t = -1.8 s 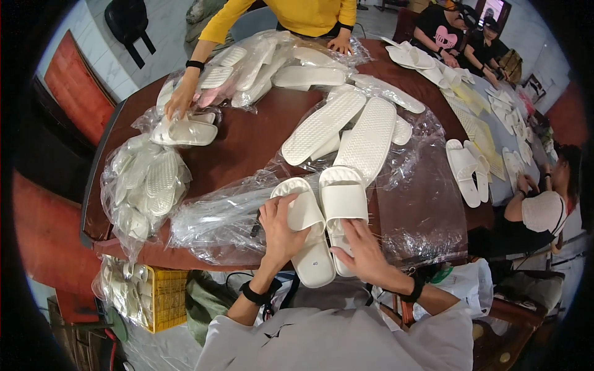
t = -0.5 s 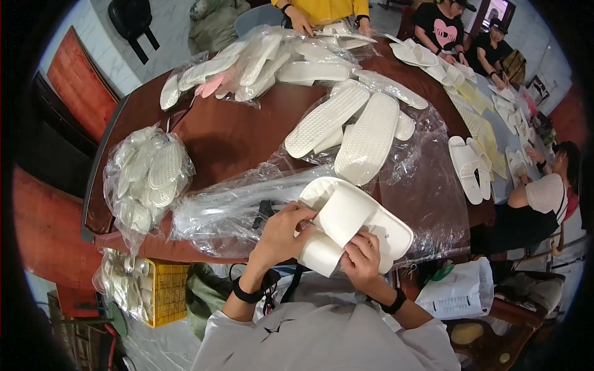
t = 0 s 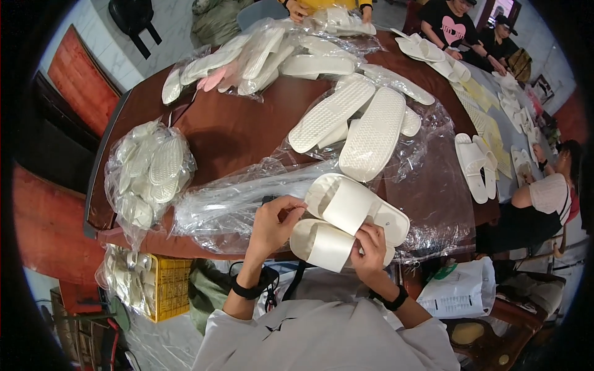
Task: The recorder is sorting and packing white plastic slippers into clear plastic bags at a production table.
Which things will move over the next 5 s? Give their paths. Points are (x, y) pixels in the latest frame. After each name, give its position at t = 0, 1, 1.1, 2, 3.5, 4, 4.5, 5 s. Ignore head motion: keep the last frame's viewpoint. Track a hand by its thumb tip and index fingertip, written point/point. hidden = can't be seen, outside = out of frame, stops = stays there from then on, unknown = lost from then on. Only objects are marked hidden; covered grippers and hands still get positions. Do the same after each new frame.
white plastic slipper: (332, 248) (465, 173) (471, 163) (470, 147) hidden hidden hidden hidden
white plastic slipper: (356, 209) (490, 156) (492, 147) (489, 137) hidden hidden hidden hidden
white plastic slipper: (331, 115) (331, 115) (331, 115) (331, 115) (273, 157) (265, 169) (255, 172) (261, 180)
white plastic slipper: (372, 134) (372, 134) (372, 134) (372, 134) (333, 138) (321, 149) (306, 122) (307, 136)
clear plastic bag: (346, 130) (346, 130) (346, 130) (346, 130) (306, 118) (295, 139) (279, 108) (202, 134)
left hand: (300, 210)/(302, 204) (382, 243)/(391, 226) (380, 247)/(391, 227) (316, 183)/(315, 155) (251, 68)/(262, 66) (309, 80)/(288, 68) (234, 9)/(271, 27) (99, 73)/(114, 63)
right hand: (356, 241)/(354, 231) (483, 164)/(488, 162) (488, 152)/(492, 152) (384, 182)/(384, 174) (370, 170)/(383, 128) (359, 158)/(357, 156) (346, 191)/(345, 175) (333, 193)/(332, 178)

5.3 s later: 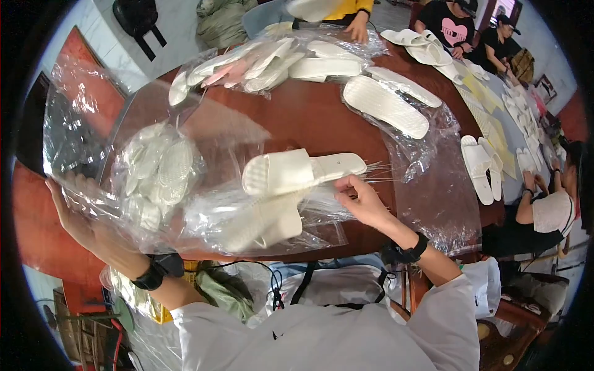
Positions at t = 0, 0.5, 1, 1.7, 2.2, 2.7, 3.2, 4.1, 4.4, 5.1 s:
clear plastic bag: (148, 158) (129, 229) (182, 251) (394, 187) (407, 215) (423, 222) (438, 237) (432, 235) (431, 234) (430, 214)
left hand: (77, 187)/(58, 172) (92, 226)/(86, 210) (233, 90)/(237, 49) (300, 143)/(307, 155) (366, 169)/(357, 186) (411, 177)/(395, 181) (391, 237)/(399, 210) (372, 225)/(368, 220) (378, 226)/(370, 219) (403, 202)/(401, 173)
right hand: (336, 198)/(336, 185) (327, 217)/(326, 194) (358, 237)/(353, 196) (459, 231)/(462, 232) (455, 264)/(453, 238) (463, 232)/(458, 233) (467, 241)/(465, 243) (467, 226)/(465, 234) (468, 223)/(466, 230) (456, 195)/(455, 204)

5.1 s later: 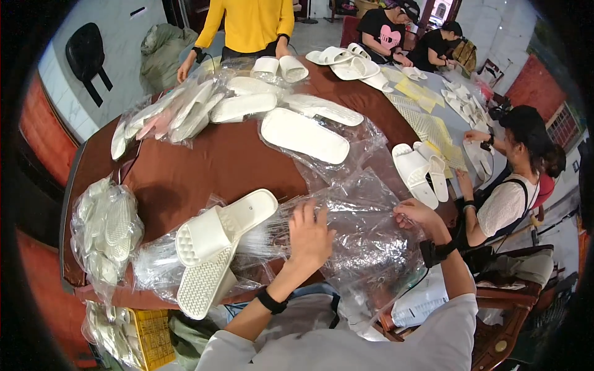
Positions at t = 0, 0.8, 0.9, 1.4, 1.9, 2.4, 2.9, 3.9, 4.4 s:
white plastic slipper: (206, 276) (206, 276) (206, 276) (206, 276) (206, 276) (206, 276) (206, 276) (186, 263) (229, 271)
white plastic slipper: (226, 225) (226, 225) (226, 225) (226, 225) (226, 225) (226, 225) (226, 225) (215, 212) (251, 228)
clear plastic bag: (362, 237) (358, 217) (364, 219) (359, 223) (361, 220) (353, 213) stops
left hand: (330, 230)/(323, 203) (344, 194)/(340, 169) (350, 224)/(351, 187) (351, 234)/(350, 203) (350, 235)/(340, 202) (360, 244)/(353, 209) (199, 321)/(208, 300) (158, 278)/(162, 269) (184, 263)/(185, 257)
right hand: (395, 208)/(396, 217) (396, 188)/(393, 192) (405, 188)/(406, 184) (393, 252)/(400, 229) (382, 232)/(390, 206) (396, 235)/(402, 210) (303, 278)/(297, 267) (241, 237)/(241, 230) (263, 255)/(257, 242)

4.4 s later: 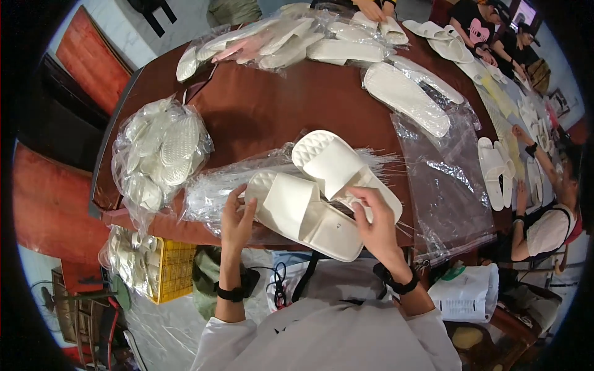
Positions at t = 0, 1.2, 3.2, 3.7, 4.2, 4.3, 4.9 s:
white plastic slipper: (303, 215) (298, 214) (485, 209) (482, 189) (486, 192) stops
white plastic slipper: (346, 174) (345, 175) (507, 198) (508, 181) (506, 188) stops
white plastic slipper: (428, 79) (428, 79) (428, 79) (428, 79) (428, 79) (428, 79) (435, 100)
left hand: (253, 198)/(254, 191) (338, 212)/(342, 205) (415, 243)/(427, 223) (414, 242)/(423, 221) (412, 125)/(403, 130) (405, 112)/(395, 121) (401, 82)/(401, 84)
right hand: (354, 206)/(352, 191) (354, 214)/(357, 210) (510, 211)/(511, 211) (497, 185)/(500, 179) (416, 220)/(425, 203) stops

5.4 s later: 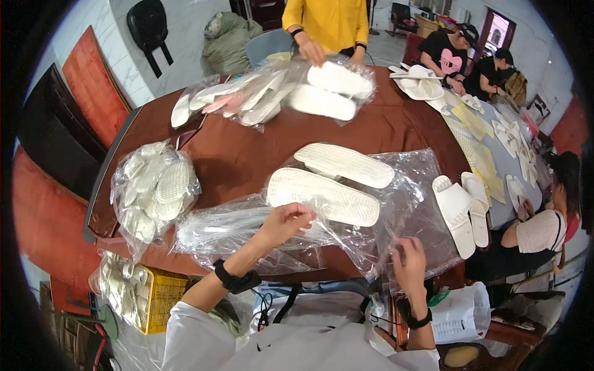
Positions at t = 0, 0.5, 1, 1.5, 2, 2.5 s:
white plastic slipper: (323, 197) (320, 196) (329, 193) (250, 201) (244, 189) (236, 185)
white plastic slipper: (344, 164) (341, 165) (338, 165) (304, 207) (289, 184) (291, 184)
clear plastic bag: (336, 192) (333, 189) (330, 187) (277, 168) (259, 166) (231, 153)
left hand: (306, 212)/(308, 214) (271, 184)/(273, 188) (285, 171)/(280, 176) (248, 105)/(229, 83) (194, 100)/(195, 96) (138, 93)/(140, 84)
right hand: (393, 252)/(398, 241) (337, 255)/(341, 237) (314, 222)/(323, 195) (329, 174)/(332, 159) (347, 219)/(352, 207) (319, 243)/(322, 223)

